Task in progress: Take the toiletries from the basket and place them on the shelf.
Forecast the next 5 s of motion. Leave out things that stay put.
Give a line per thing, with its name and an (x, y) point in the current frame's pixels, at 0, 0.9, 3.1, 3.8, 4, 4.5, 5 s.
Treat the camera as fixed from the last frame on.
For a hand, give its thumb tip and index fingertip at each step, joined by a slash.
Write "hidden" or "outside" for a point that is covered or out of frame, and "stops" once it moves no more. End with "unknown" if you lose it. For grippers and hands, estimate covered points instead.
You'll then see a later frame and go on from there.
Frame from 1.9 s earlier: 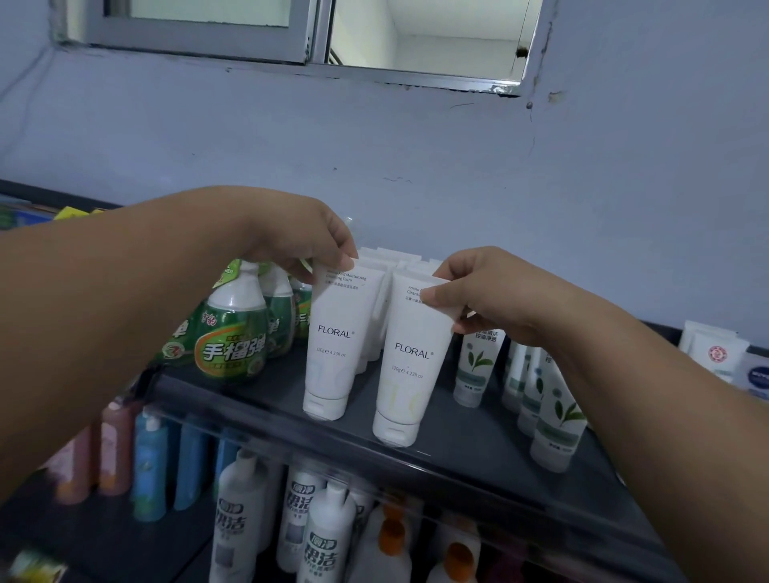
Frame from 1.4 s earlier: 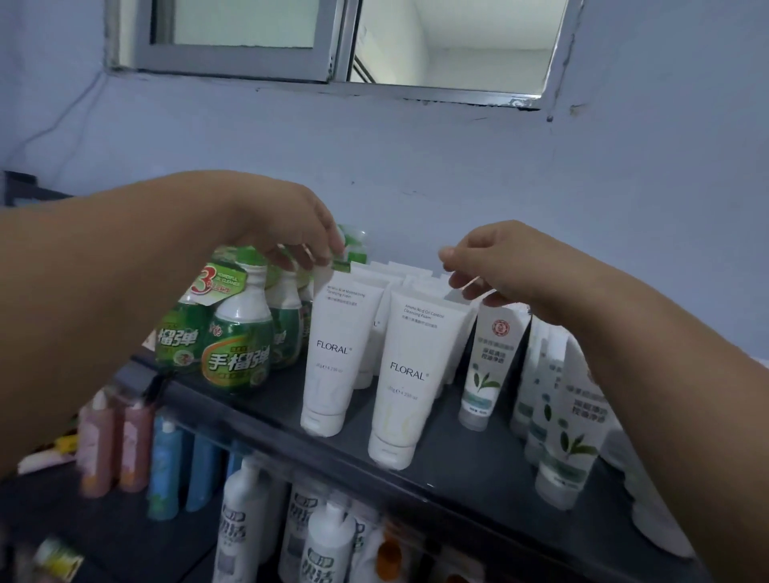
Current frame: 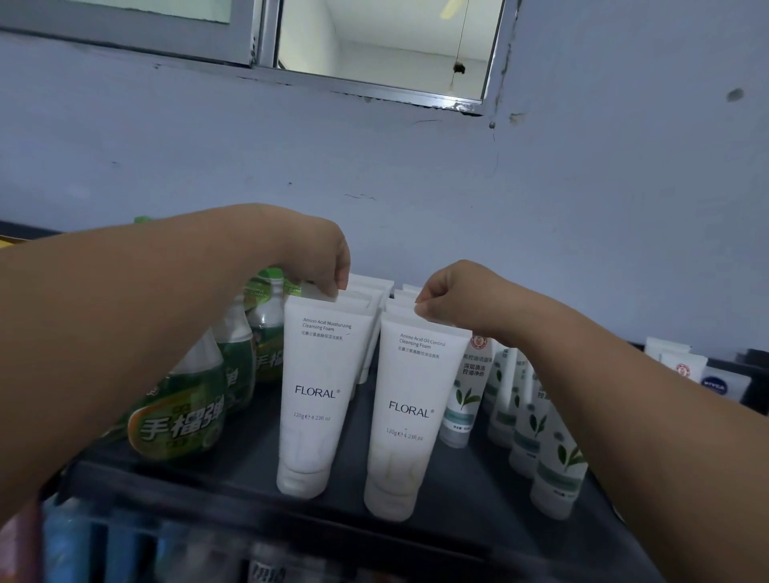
white FLORAL skin beauty cleanser tube: (358, 343) (332, 328) stops
white FLORAL moisturizing cleanser tube: (406, 311) (501, 402) stops
white green-tea cleanser tube: (562, 457) (562, 457) (562, 457) (562, 457) (562, 457) (562, 457) (564, 424)
white green-tea cleanser tube: (469, 387) (469, 387) (469, 387) (469, 387) (469, 387) (469, 387) (494, 358)
left hand: (335, 296)/(341, 292) (346, 267)/(352, 266) (351, 268)/(352, 270) (381, 249)/(377, 247) (437, 239)/(429, 239) (606, 265)/(586, 261) (575, 421)/(555, 400)
right hand: (418, 307)/(417, 318) (423, 293)/(419, 285) (432, 288)/(429, 284) (455, 264)/(450, 264) (491, 269)/(489, 268) (605, 353)/(605, 344) (610, 376)/(598, 357)

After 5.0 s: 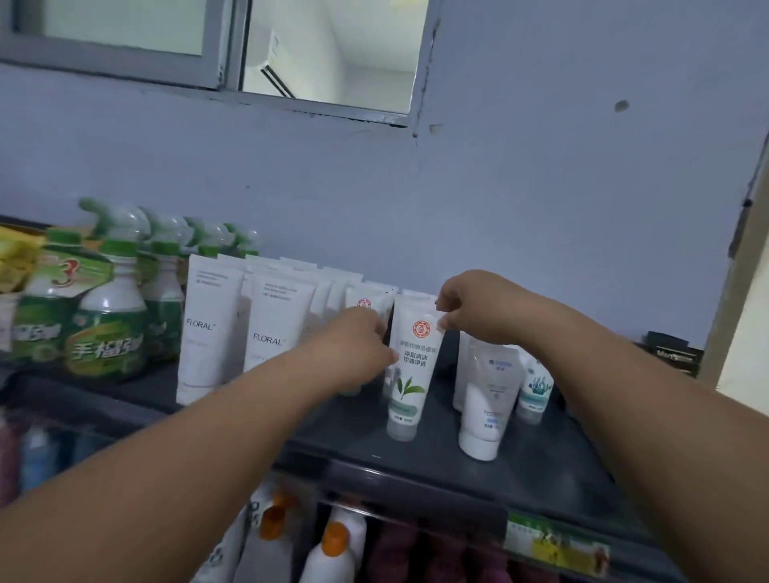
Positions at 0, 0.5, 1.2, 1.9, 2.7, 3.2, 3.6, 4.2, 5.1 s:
white green-tea cleanser tube: (413, 367) (371, 347) (364, 353) (357, 362) (359, 371) (362, 382) stops
white green-tea cleanser tube: (400, 358) (400, 358) (409, 354) (424, 383) (423, 384) (427, 396) stops
white green-tea cleanser tube: (364, 315) (348, 334) (374, 294) (374, 294) (374, 294) (374, 294) (364, 302) (365, 304) (384, 307)
white green-tea cleanser tube: (387, 343) (387, 343) (387, 343) (387, 343) (387, 343) (387, 343) (408, 329) (412, 333) (425, 316)
left hand: (395, 352)/(390, 340) (362, 400)/(351, 374) (371, 392)/(356, 374) (374, 417)/(356, 400) (356, 374)/(342, 372) (371, 260)/(371, 259) (367, 281)/(366, 279) (371, 291)/(372, 284) (380, 289)/(387, 296)
right hand: (437, 323)/(437, 311) (394, 293)/(394, 296) (413, 322)/(416, 303) (435, 332)/(439, 331) (432, 318)/(433, 325) (429, 282)/(429, 285) (423, 292)/(417, 283) (422, 304)/(428, 302) (426, 291)/(437, 302)

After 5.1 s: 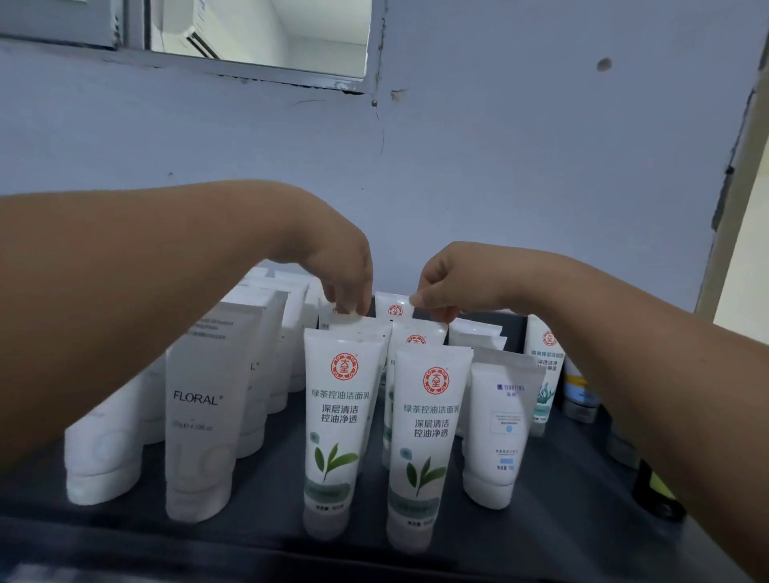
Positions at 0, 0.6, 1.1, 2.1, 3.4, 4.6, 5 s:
white green-tea cleanser tube: (393, 308) (394, 311) (399, 312) (405, 316) stops
white green-tea cleanser tube: hidden (363, 298) (363, 298) hidden (348, 305) (358, 305) (355, 305)
right hand: (409, 301)/(423, 313) (404, 302)/(409, 298) (410, 303)/(408, 303) (422, 310)/(423, 313) (365, 293)/(373, 288) (371, 300)/(377, 302) (364, 299)/(368, 305)

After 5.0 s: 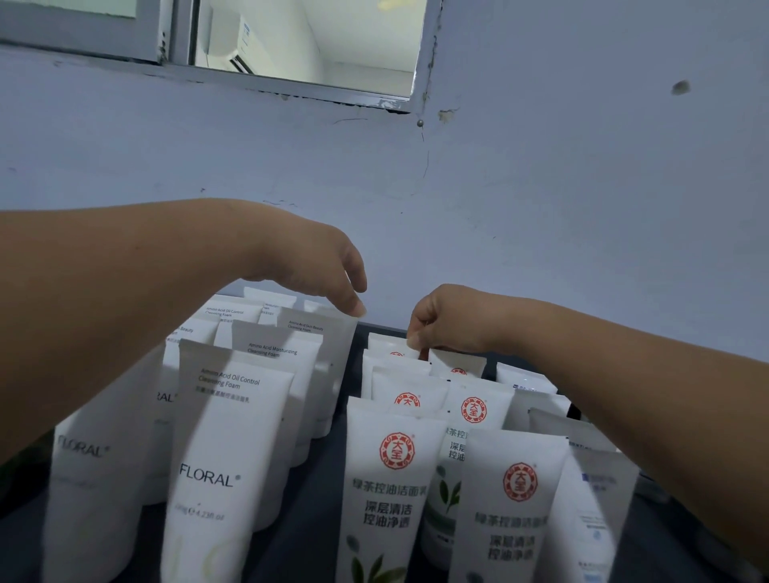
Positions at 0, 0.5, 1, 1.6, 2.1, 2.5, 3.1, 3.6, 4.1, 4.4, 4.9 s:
white green-tea cleanser tube: (408, 394) (408, 394) (409, 388) (394, 385) stops
white green-tea cleanser tube: (469, 427) (469, 427) (474, 407) (473, 405) (466, 408) (476, 404) stops
white green-tea cleanser tube: (394, 363) (396, 364) (410, 373) (410, 373) (410, 373) (410, 373) (410, 373) (410, 373) hidden hidden hidden
white Manting tube with blue logo: (591, 523) (591, 523) (591, 523) (591, 523) (591, 523) (591, 523) (591, 523) (591, 523) (591, 523) (583, 536) (573, 533)
left hand: (363, 316)/(367, 294) (399, 340)/(384, 340) (392, 381)/(393, 373) (363, 378)/(365, 377) (359, 380)/(370, 381) (383, 314)/(380, 316) (387, 320)/(383, 323) (446, 315)/(434, 319) (654, 367)/(624, 351) (639, 371)/(612, 359) (561, 322)/(544, 321)
right hand: (405, 341)/(411, 349) (460, 357)/(474, 358) (465, 393)/(468, 385) (472, 396)/(478, 392) (477, 406)/(482, 398) (466, 344)/(469, 340) (460, 371)/(483, 371) (500, 353)/(498, 353) (627, 439)/(617, 428) (626, 471)/(632, 474) (598, 360)/(603, 369)

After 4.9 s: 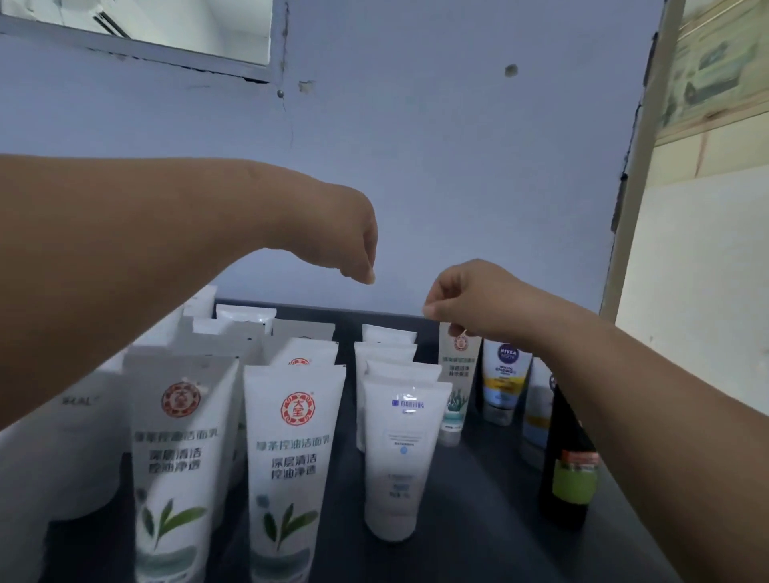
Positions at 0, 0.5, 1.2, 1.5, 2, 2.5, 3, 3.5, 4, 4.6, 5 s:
white Manting tube with blue logo: (401, 457) (401, 457) (401, 457) (401, 457) (401, 457) (401, 457) (399, 455) (396, 459) (395, 456) (418, 493) (414, 504)
white Manting tube with blue logo: (402, 371) (402, 371) (402, 371) (402, 371) (402, 371) (402, 371) (402, 370) (401, 374) (417, 381) (444, 404) (440, 409)
white Manting tube with blue logo: (389, 335) (383, 335) (364, 336) (378, 333) stops
left hand: (376, 274)/(368, 276) (327, 264)/(319, 266) (327, 268)/(318, 270) (333, 290)/(324, 290) (367, 335)/(358, 329) (378, 361)/(376, 356) (384, 386)/(371, 378) (379, 388)/(378, 382) (419, 385)/(420, 380) (426, 416)/(435, 417) (428, 423)/(439, 419)
right hand: (424, 308)/(429, 315) (392, 327)/(400, 329) (374, 333)/(375, 328) (374, 318)/(379, 321) (399, 338)/(399, 343) (397, 317)/(396, 321) (408, 378)/(405, 364) (407, 373)/(409, 375) (407, 378)/(418, 370) (412, 381)/(434, 380) (409, 378)/(424, 379)

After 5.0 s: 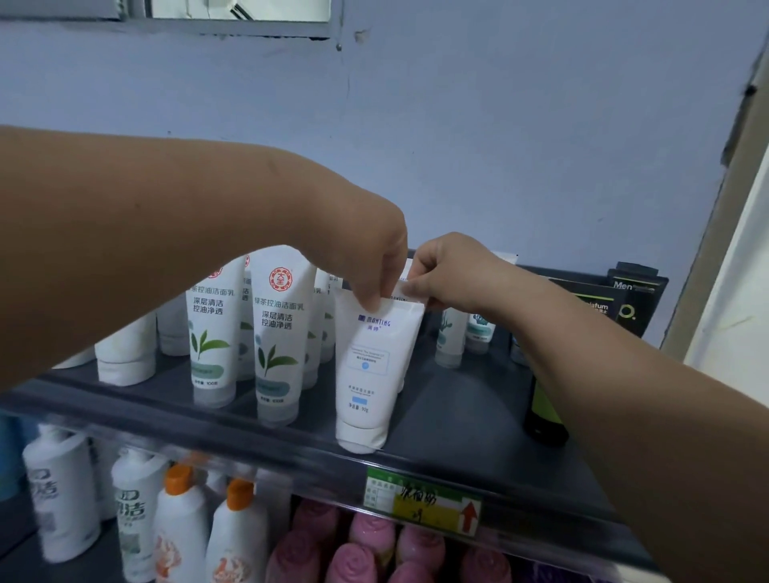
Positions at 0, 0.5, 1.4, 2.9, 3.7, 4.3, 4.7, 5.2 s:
white green-tea cleanser tube: (214, 327) (214, 327) (226, 325) hidden (210, 367) stops
white Manting tube with blue logo: (408, 307) (392, 292) hidden hidden (382, 332) stops
white tube with teal seaweed print: (452, 334) (452, 334) (452, 334) (452, 334) (452, 334) (471, 310) (464, 305) (465, 311)
left hand: (383, 306)/(384, 299) (346, 249)/(377, 259) (198, 256)/(217, 247) (569, 248)/(559, 175) (475, 225)/(466, 205) (440, 227)/(434, 213) (441, 217)/(434, 206) (442, 227)/(436, 216)
right hand: (400, 288)/(412, 289) (400, 294)/(403, 296) (280, 273)/(291, 270) (599, 249)/(613, 231) (508, 239)/(510, 245) (474, 267)/(483, 265) (468, 260)/(475, 260) (466, 226)/(482, 242)

